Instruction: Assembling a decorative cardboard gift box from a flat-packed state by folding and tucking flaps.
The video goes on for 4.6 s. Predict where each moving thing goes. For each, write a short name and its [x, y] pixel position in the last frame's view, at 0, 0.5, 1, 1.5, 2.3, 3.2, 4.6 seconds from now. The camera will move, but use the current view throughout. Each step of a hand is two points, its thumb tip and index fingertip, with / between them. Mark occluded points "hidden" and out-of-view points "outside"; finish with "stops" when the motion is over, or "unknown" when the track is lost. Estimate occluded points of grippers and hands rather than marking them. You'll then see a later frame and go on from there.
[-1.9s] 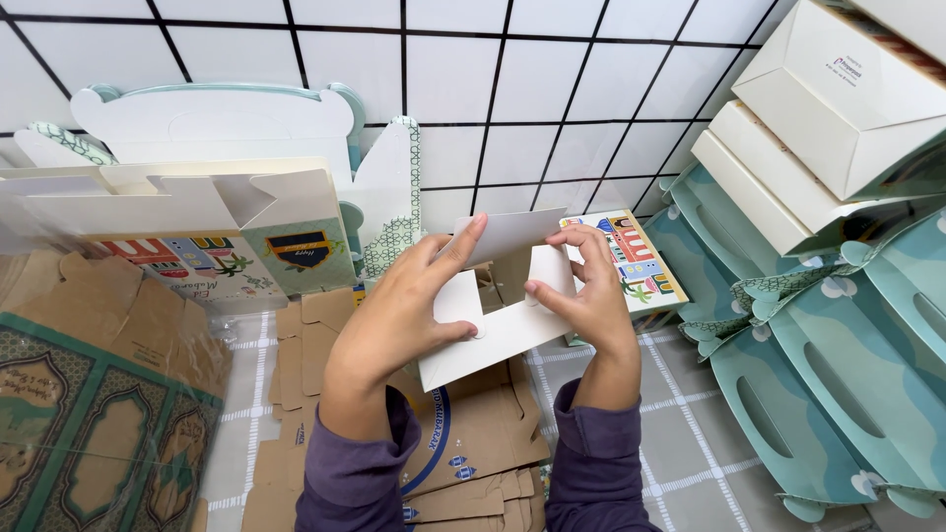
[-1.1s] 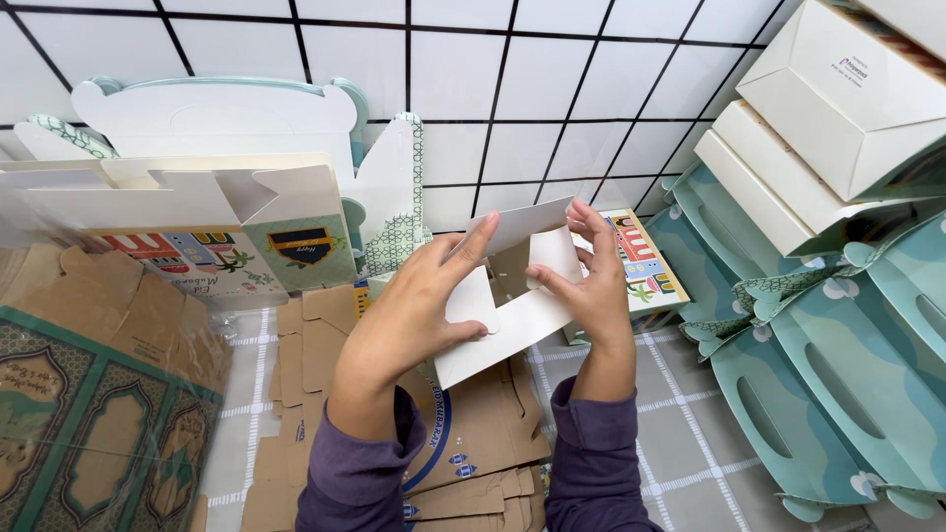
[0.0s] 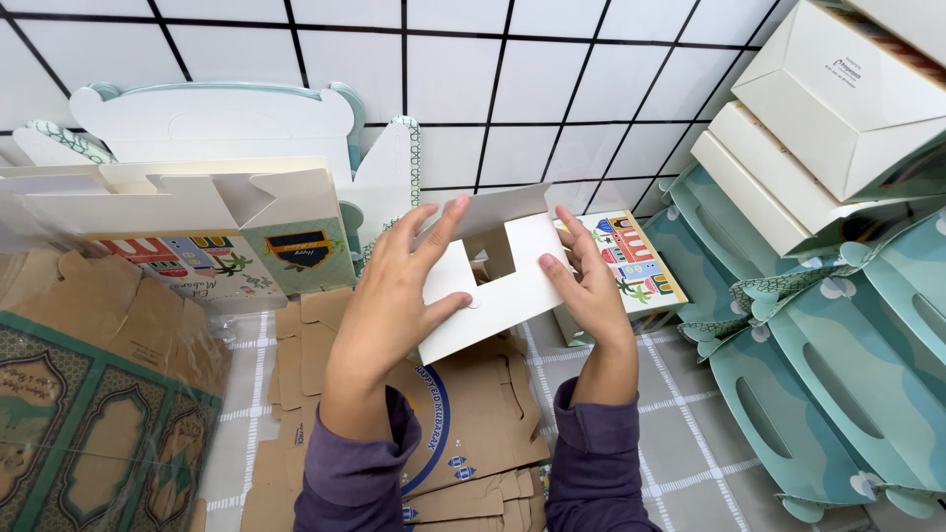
white and green Eid Mubarak gift box: [485, 279] [475, 270] [475, 276] [477, 282] [483, 282] [503, 274] [499, 259]
left hand: [461, 303]/[462, 196] [443, 285]/[429, 179] [425, 265]/[410, 170] [403, 271]/[454, 254] [451, 286]/[450, 214] [447, 282]/[457, 226] [445, 256]/[398, 182]
right hand: [545, 257]/[561, 208] [532, 262]/[546, 214] [534, 258]/[548, 212] [541, 262]/[560, 211] [555, 257]/[547, 248] [548, 292]/[599, 233] [542, 287]/[601, 211]

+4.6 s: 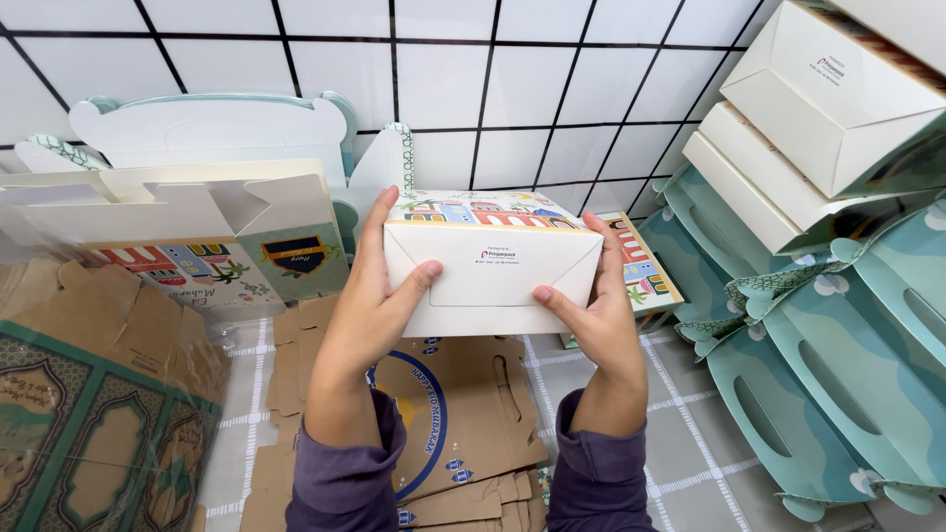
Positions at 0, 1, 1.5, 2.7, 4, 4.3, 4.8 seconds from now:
white and green Eid Mubarak gift box: [491, 263] [489, 257] [490, 260] [495, 268] [512, 247] [532, 174] [518, 235]
left hand: [435, 261]/[389, 189] [443, 278]/[399, 193] [444, 262]/[399, 190] [458, 357]/[459, 233] [451, 283]/[393, 192] [457, 290]/[416, 191] [488, 270]/[433, 186]
right hand: [535, 290]/[592, 214] [516, 281]/[590, 214] [552, 263]/[595, 213] [599, 296]/[611, 209] [641, 279]/[615, 257] [603, 283]/[658, 246] [541, 262]/[588, 221]

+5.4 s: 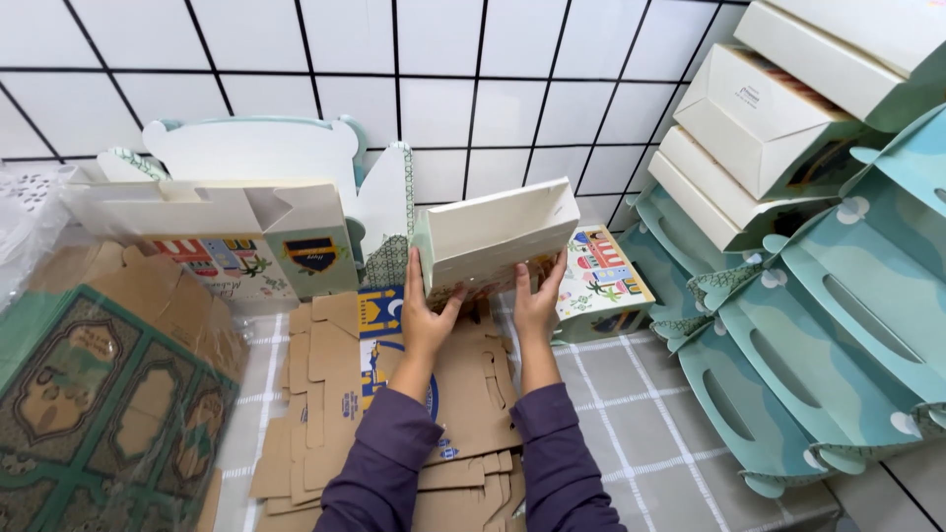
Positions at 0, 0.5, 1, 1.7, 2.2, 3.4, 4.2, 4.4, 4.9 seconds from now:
white and green Eid Mubarak gift box: [494, 247] [480, 250] [463, 262] [404, 268] [439, 276] [436, 281] [436, 293] [443, 290] [437, 282]
left hand: [466, 290]/[413, 247] [445, 292]/[405, 256] [440, 294]/[388, 263] [361, 302]/[324, 280] [355, 304]/[357, 288] [353, 306]/[351, 274] [402, 357]/[336, 275] [407, 360]/[346, 283] [407, 348]/[340, 279]
right hand: [523, 264]/[568, 246] [517, 255]/[552, 240] [460, 306]/[532, 285] [409, 320]/[486, 284] [453, 320]/[514, 292] [458, 318]/[513, 291] [487, 324]/[501, 300] [486, 321]/[506, 296] [484, 321]/[508, 290]

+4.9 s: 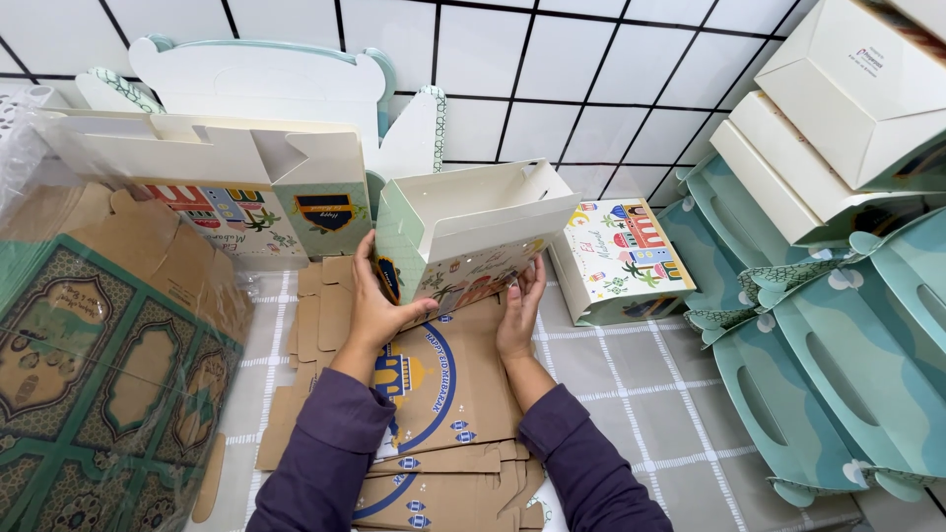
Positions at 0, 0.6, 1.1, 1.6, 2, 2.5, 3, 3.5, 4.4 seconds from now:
white and green Eid Mubarak gift box: [470, 241] [469, 266] [485, 274] [492, 272] [491, 273] [483, 297] [532, 304] [515, 295] [484, 297]
left hand: [440, 307]/[370, 231] [412, 312]/[355, 214] [465, 318]/[423, 290] [475, 323]/[417, 242] [473, 329]/[417, 237] [414, 292]/[395, 221] [451, 295]/[407, 249] [480, 316]/[464, 261] [490, 367]/[416, 242]
right hand: [516, 283]/[540, 254] [538, 287]/[542, 262] [574, 267]/[577, 240] [589, 266]/[588, 241] [588, 263]/[586, 238] [623, 276]/[574, 235] [609, 298]/[674, 236] [574, 304]/[571, 262] [489, 339]/[528, 280]

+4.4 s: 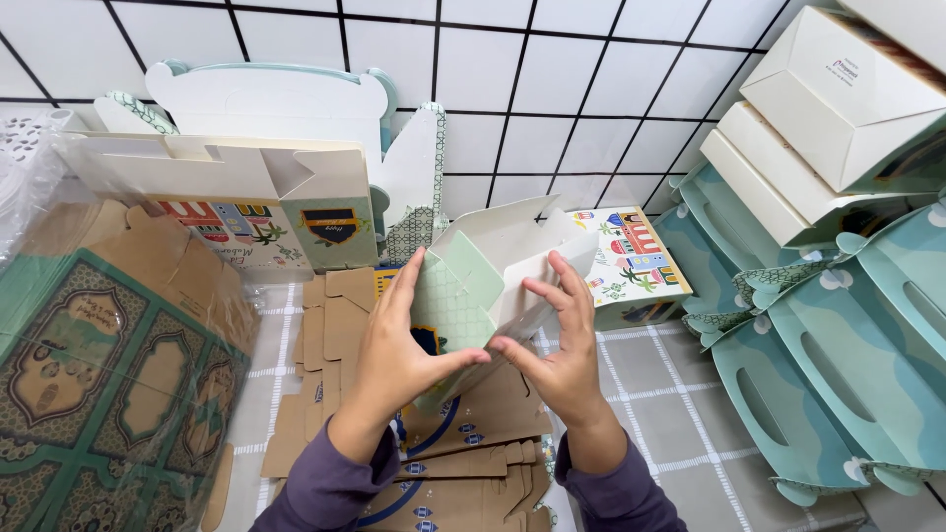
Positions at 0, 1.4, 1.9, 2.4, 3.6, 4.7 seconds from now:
white and green Eid Mubarak gift box: [485, 300] [481, 297] [487, 296] [494, 294] [499, 299] [505, 308]
left hand: [492, 367]/[419, 248] [399, 377]/[414, 303] [421, 367]/[426, 285] [443, 355]/[430, 330] [489, 366]/[464, 335] [507, 366]/[497, 354]
right hand: [491, 341]/[528, 282] [542, 337]/[594, 240] [541, 298]/[584, 233] [555, 291]/[577, 255] [503, 327]/[523, 282] [518, 321]/[534, 284]

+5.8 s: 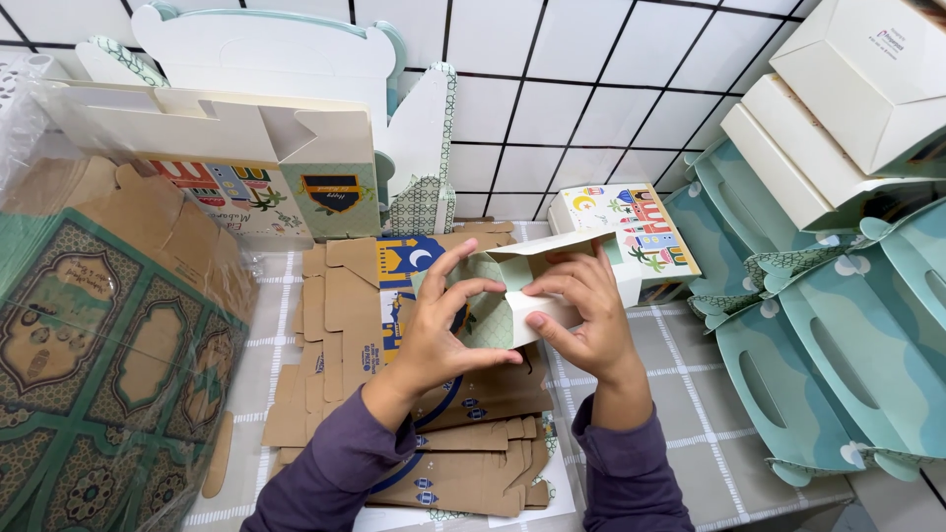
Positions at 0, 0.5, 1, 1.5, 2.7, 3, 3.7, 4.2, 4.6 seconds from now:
white and green Eid Mubarak gift box: [529, 296] [532, 301] [528, 303] [528, 303] [529, 309] [538, 330] [544, 333] [537, 342] [544, 360]
left hand: [522, 360]/[499, 288] [524, 370]/[512, 299] [527, 372]/[511, 308] [532, 369]/[512, 315] [528, 376]/[507, 321] [524, 403]/[511, 339] [532, 405]/[510, 340] [501, 407]/[495, 334] [514, 441]/[512, 367]
right hand: [526, 316]/[529, 294] [526, 324]/[527, 302] [526, 328]/[527, 311] [528, 324]/[527, 306] [534, 329]/[562, 309] [599, 300]/[588, 292] [545, 324]/[562, 302] [563, 338]/[560, 316] [561, 352]/[565, 296]

